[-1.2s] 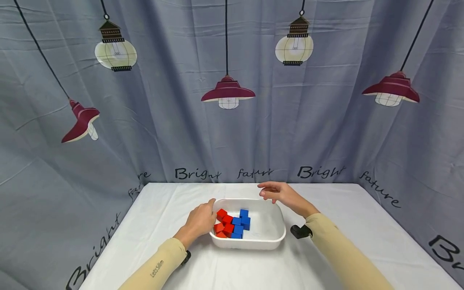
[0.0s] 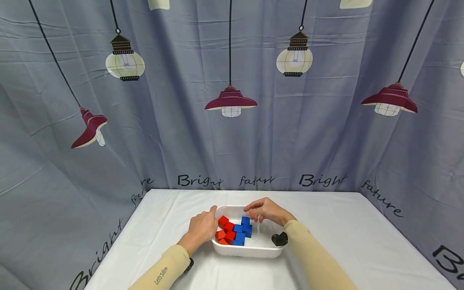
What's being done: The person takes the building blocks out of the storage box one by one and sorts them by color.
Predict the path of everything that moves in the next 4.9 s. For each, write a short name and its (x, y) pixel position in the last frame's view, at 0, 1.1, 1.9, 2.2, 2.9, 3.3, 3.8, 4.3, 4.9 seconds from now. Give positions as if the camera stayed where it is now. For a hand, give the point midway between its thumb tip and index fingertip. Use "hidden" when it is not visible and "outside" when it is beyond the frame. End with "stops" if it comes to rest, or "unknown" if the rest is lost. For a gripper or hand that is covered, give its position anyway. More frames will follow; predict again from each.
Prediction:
right hand: (251, 212) (249, 221) stops

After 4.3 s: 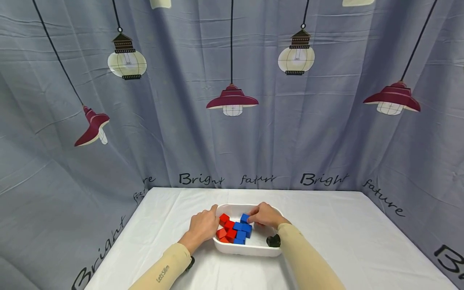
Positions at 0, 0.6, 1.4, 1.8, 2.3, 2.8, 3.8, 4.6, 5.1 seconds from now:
blue cube block: (245, 218) (245, 219) (246, 220) (248, 219) (259, 210) (273, 203) (291, 208) (292, 217) (292, 217)
right hand: (253, 220) (252, 221) (252, 222) (254, 219) (265, 209) (279, 202) (298, 209) (300, 216) (299, 217)

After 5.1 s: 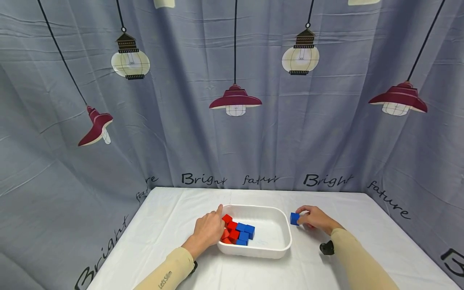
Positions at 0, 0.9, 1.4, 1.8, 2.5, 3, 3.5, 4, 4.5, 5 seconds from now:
right hand: (302, 219) (302, 219) (301, 219) (302, 217) (297, 206) (287, 203) (274, 205) (262, 208) (256, 214) (254, 222)

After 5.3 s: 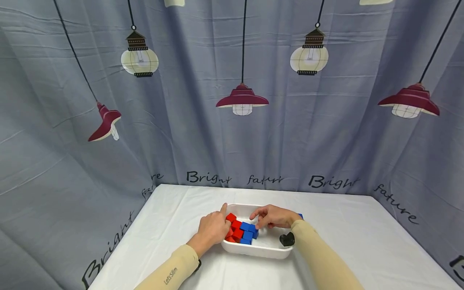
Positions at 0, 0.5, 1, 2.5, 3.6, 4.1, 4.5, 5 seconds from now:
blue cube block: (254, 230) (253, 230) (253, 230) (254, 228) (254, 223) (258, 218) (265, 213) (274, 207)
right hand: (259, 224) (258, 228) (261, 230) (262, 228) (261, 223) (264, 217) (271, 213) (281, 206)

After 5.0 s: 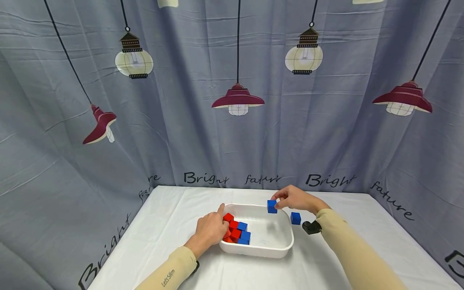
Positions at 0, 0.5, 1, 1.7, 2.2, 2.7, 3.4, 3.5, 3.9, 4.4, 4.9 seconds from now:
blue cube block: (272, 206) (281, 202) (291, 202) (307, 208) (306, 216) stops
right hand: (278, 205) (288, 200) (299, 200) (314, 207) (314, 215) (313, 218) (311, 218) (311, 218) (310, 214) (301, 208) (292, 206)

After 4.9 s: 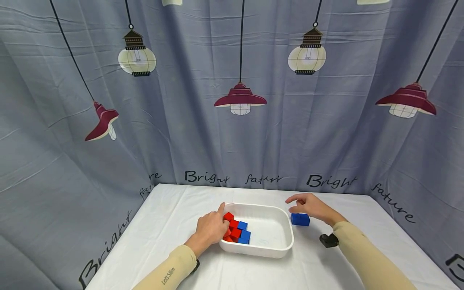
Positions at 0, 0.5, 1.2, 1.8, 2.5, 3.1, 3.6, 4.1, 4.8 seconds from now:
right hand: (293, 206) (280, 206) (263, 208) (246, 215) (246, 222) (248, 225) (250, 225) stops

